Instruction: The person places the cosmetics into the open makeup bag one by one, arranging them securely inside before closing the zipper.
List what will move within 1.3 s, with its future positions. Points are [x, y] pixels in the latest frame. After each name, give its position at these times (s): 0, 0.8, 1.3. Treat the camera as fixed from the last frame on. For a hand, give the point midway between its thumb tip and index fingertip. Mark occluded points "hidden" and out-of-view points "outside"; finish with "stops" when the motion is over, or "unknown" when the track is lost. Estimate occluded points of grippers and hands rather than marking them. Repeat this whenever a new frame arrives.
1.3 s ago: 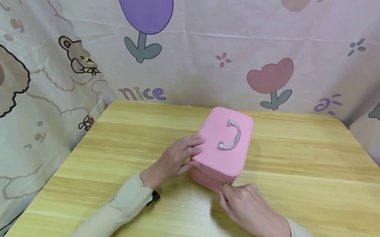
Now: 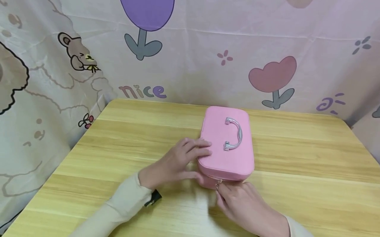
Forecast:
right hand: [219, 198] [242, 196] [252, 195]

